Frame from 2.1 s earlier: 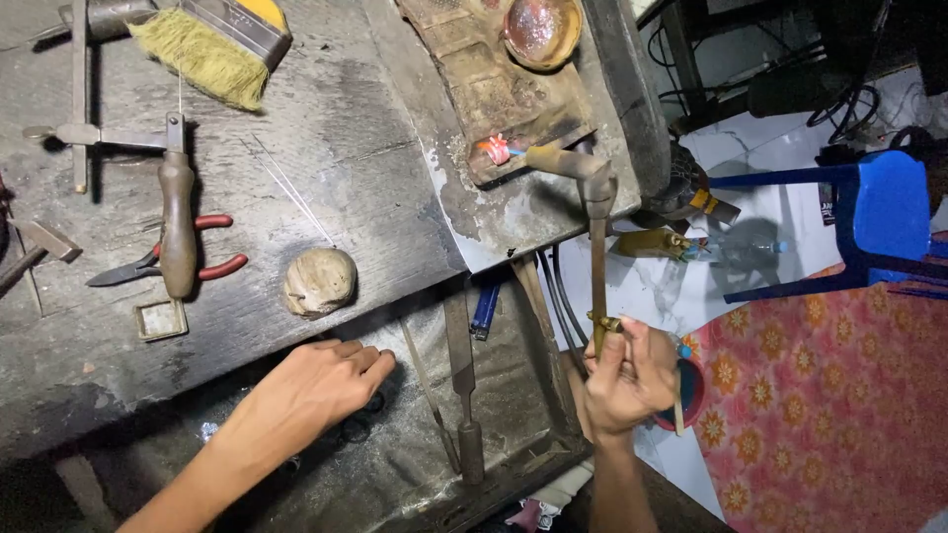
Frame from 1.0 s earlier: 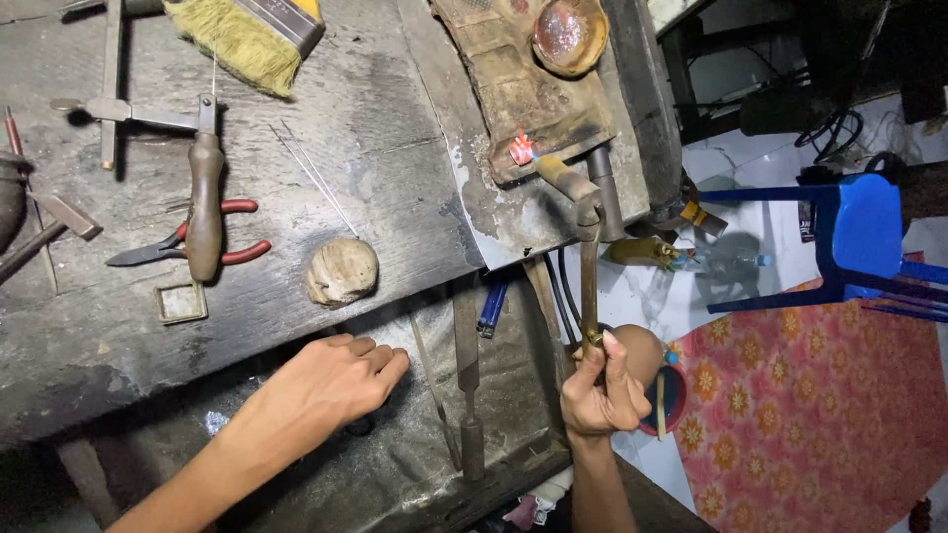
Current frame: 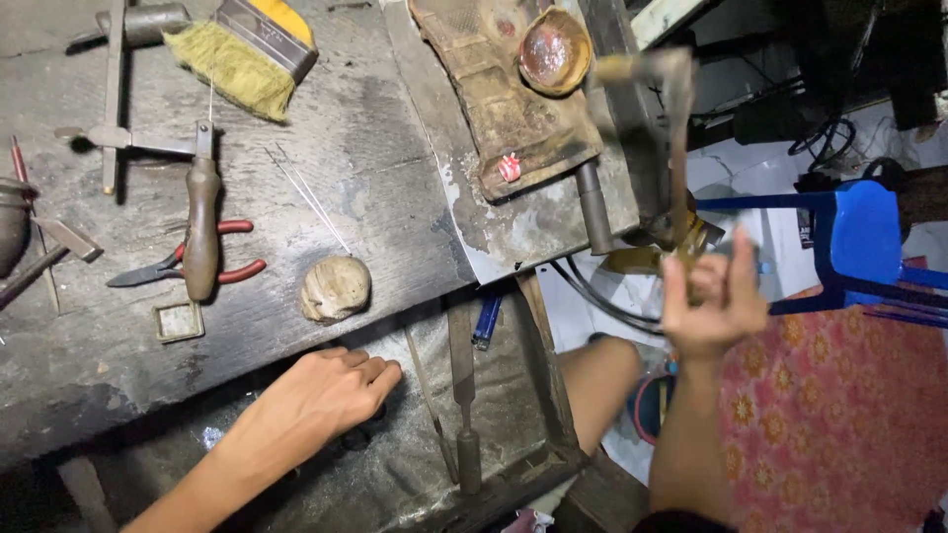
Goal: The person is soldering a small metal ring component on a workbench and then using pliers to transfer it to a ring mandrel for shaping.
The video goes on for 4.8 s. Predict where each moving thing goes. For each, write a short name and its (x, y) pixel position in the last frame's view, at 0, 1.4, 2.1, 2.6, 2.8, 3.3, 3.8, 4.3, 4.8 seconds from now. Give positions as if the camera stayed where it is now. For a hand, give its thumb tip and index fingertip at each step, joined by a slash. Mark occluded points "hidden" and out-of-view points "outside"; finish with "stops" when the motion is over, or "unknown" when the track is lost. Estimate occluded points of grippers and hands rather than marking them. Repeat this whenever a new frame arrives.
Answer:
brass gas torch: (678, 185) outside stops
steel tweezers: (315, 207) (420, 194) (559, 192) (555, 204) (557, 207) (547, 210) (540, 212) (527, 216) (538, 216)
left hand: (358, 384)/(373, 387) (377, 412)/(389, 407) (369, 402)/(391, 393) stops
right hand: (682, 250)/(742, 227) (438, 217)/(425, 189) (556, 192)/(557, 185) (552, 194)/(552, 192) (555, 198)/(554, 195) (559, 205)/(551, 203) (547, 213)/(546, 209) (539, 219)/(537, 216) (529, 209)/(529, 203)

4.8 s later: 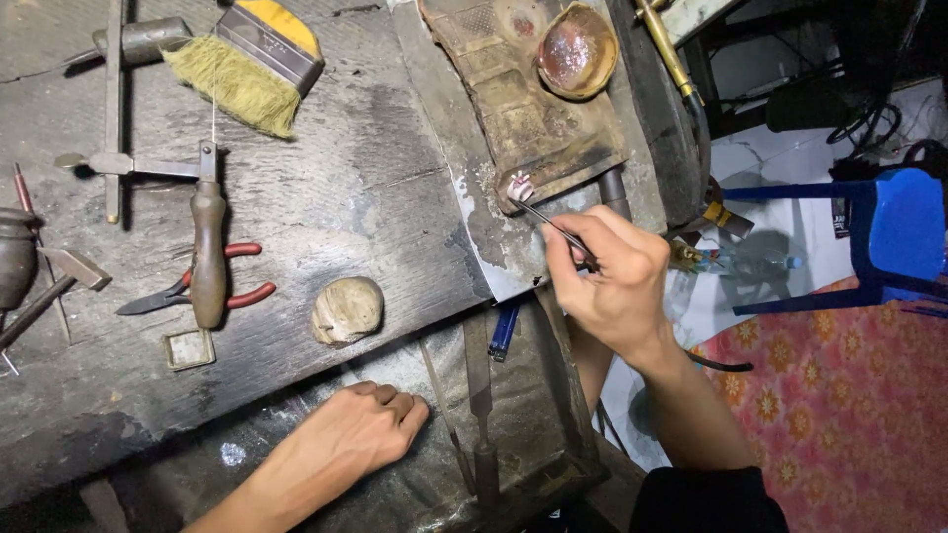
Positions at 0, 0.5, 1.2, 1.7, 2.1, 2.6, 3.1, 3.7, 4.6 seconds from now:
small silver ring: (520, 187) (515, 189) (511, 191) (514, 186) (538, 181) (526, 283) (528, 316) (543, 342) (535, 345)
steel tweezers: (557, 230) (527, 236) (509, 227) (560, 223) (583, 194) (555, 261) (550, 289) (557, 309) (551, 311)
right hand: (548, 225)/(548, 220) (523, 235)/(524, 227) (510, 240)/(511, 238) (553, 219)/(550, 210) (582, 196)/(581, 187) (555, 272)/(550, 258) (551, 285)/(538, 279) (546, 299)/(540, 300) (545, 305)/(535, 303)

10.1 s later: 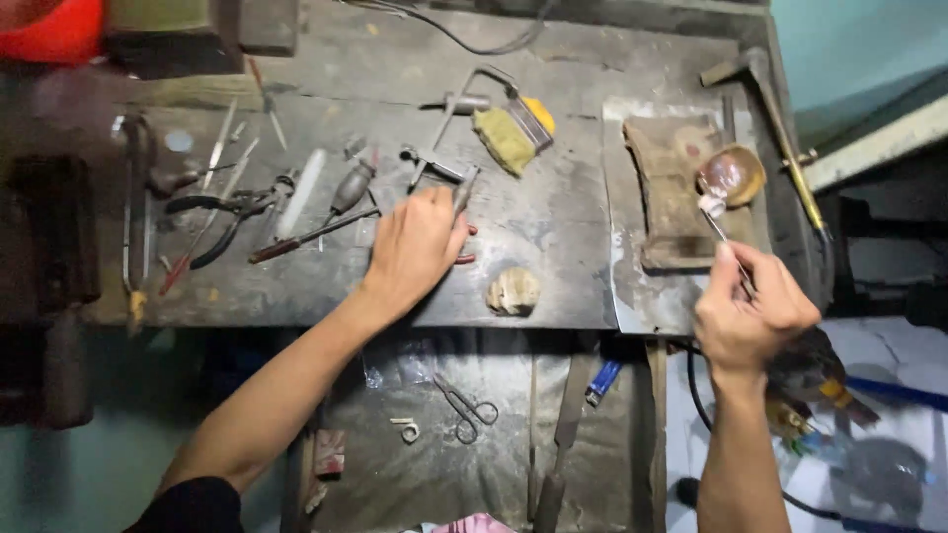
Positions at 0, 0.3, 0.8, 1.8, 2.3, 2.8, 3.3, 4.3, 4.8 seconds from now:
small silver ring: (711, 204) (687, 244) (582, 277) (573, 277) (463, 307) (439, 299) (432, 303) (548, 321) (526, 326)
steel tweezers: (729, 247) (709, 288) (606, 302) (593, 292) (490, 330) (568, 252) (562, 241) (580, 251) (580, 251)
jeweler's saw with wooden handle: (456, 166) (388, 150) (259, 204) stops
left hand: (462, 210)/(443, 204) (391, 207)/(384, 204) (266, 271)/(251, 273) unknown
right hand: (723, 239)/(718, 245) (711, 284)/(707, 288) (610, 309)/(611, 315) (596, 305)/(596, 308) (501, 341)/(492, 334) (575, 262)/(576, 259) (551, 260)/(551, 238) (546, 331)/(570, 298) (538, 343)/(558, 309)

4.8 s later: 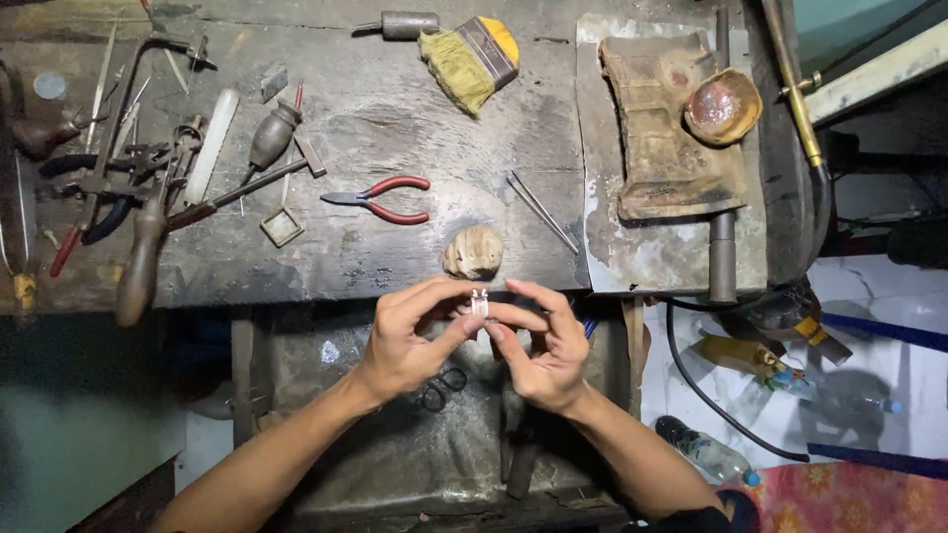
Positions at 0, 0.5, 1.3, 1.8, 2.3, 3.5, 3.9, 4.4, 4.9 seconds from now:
small silver ring: (478, 303) (443, 288) (458, 319) (438, 286) (439, 301) (375, 253) (418, 286) (465, 312) (473, 317)
red-handled pliers: (373, 198) (373, 198) (373, 198) (373, 198) (373, 198) (394, 179) (559, 264) (527, 332) (528, 338)
left hand: (479, 314)/(482, 287) (443, 300)/(458, 273) (486, 330)/(489, 318) (450, 304)/(452, 258) (457, 316)/(438, 292) (390, 259)/(380, 258) (432, 294)/(418, 301) (468, 315)/(436, 306) (479, 329)/(477, 309)
right hand: (493, 321)/(514, 282) (515, 309)/(510, 319) (492, 316)/(495, 322) unknown

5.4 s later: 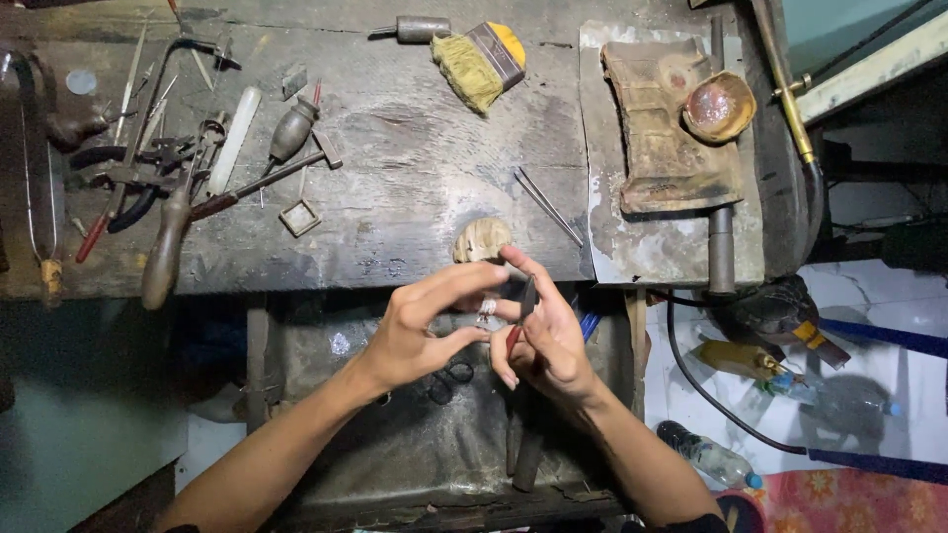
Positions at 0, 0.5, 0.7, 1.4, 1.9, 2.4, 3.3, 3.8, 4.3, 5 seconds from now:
red-handled pliers: (523, 315) (526, 326) (528, 324) (522, 321) (538, 320) (539, 327) (521, 347) (510, 359) (540, 339) (527, 352)
left hand: (494, 324)/(502, 285) (497, 330)/(486, 321) (498, 320)/(506, 288) (494, 331)/(495, 268) (485, 313)/(484, 267) (481, 315)/(483, 275) (478, 299)/(482, 282) (483, 303)/(488, 285) stops
right hand: (535, 319)/(508, 250) (552, 339)/(517, 251) (561, 339)/(518, 251) (561, 347)/(515, 250) (496, 329)/(508, 271) (489, 315)/(502, 282) (480, 316)/(490, 290) (490, 320)/(486, 304) (501, 311)/(510, 287) (496, 309)/(499, 299)

